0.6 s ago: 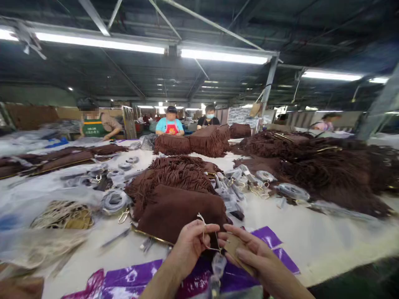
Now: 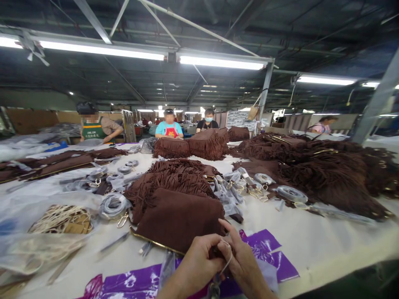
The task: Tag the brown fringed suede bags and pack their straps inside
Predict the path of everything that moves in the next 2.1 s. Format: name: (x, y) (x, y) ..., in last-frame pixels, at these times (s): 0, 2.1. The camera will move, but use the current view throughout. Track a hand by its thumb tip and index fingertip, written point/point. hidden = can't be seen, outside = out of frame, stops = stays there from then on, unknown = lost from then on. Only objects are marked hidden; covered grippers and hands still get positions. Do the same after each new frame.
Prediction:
left hand: (226, 267)/(234, 259) (46, 292)/(70, 272)
right hand: (218, 241)/(218, 222) (114, 266)/(110, 280)

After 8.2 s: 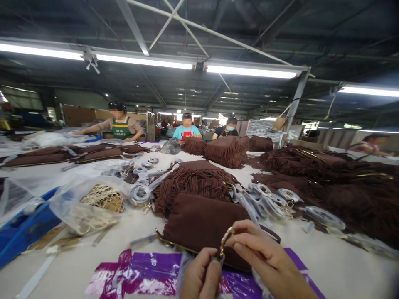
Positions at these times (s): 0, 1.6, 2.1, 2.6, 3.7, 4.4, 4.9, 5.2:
brown fringed suede bag: (206, 226) (206, 226) (213, 229) (213, 225) (209, 219) (206, 221) (205, 221) (205, 224)
plastic-wrapped strap with gold clasp: (219, 261) hidden hidden hidden hidden (257, 282) (259, 287) (262, 296)

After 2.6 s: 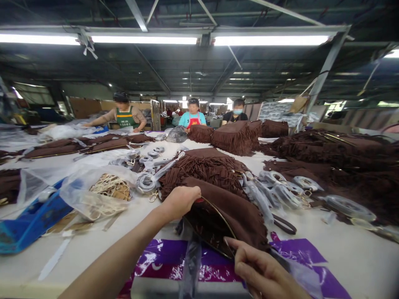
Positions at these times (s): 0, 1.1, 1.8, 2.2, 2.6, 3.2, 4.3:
brown fringed suede bag: (221, 216) (217, 208) (213, 210) (213, 210) (213, 213) (211, 212) (208, 212)
plastic-wrapped strap with gold clasp: hidden hidden (270, 276) (273, 281) (275, 288) (278, 298) (278, 293)
left hand: (196, 196)/(196, 201) (222, 229)/(238, 223) (233, 230)/(243, 229) (233, 227)/(239, 225) (232, 229)/(237, 227) (239, 223)/(242, 222) (237, 223)/(248, 218)
right hand: (232, 259)/(241, 280) (242, 253)/(250, 267) (257, 229)/(259, 240) (256, 233)/(260, 246) (251, 237)/(258, 248) (261, 240)/(261, 246) (254, 232)/(248, 235)

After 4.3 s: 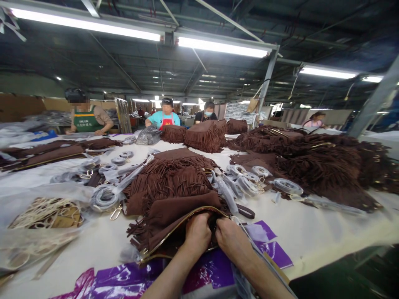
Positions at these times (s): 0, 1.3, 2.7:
brown fringed suede bag: (179, 218) (168, 226) (173, 230)
plastic-wrapped strap with gold clasp: (243, 282) (214, 266) (215, 278)
left hand: (206, 223)/(217, 216) (204, 229)/(198, 234) (205, 239)/(203, 235)
right hand: (222, 228)/(217, 233) (201, 203)/(200, 207) (209, 237)/(210, 239)

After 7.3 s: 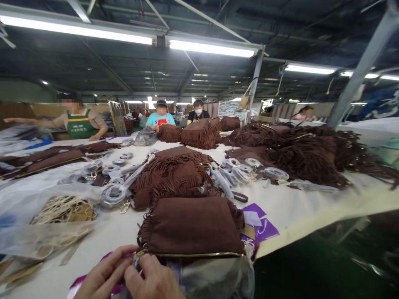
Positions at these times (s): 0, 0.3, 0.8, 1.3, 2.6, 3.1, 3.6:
brown fringed suede bag: (193, 228) (194, 228) (200, 227) (194, 211) (177, 191) hidden hidden
left hand: (132, 261)/(137, 256) (143, 255)/(141, 264) (157, 248)/(153, 257) (176, 209)/(175, 217) (161, 167)/(162, 170) (138, 176)/(138, 172) (161, 199)/(168, 192)
right hand: (130, 283)/(126, 273) (137, 279)/(135, 274) (172, 256)/(162, 262) (194, 217)/(193, 222) unknown

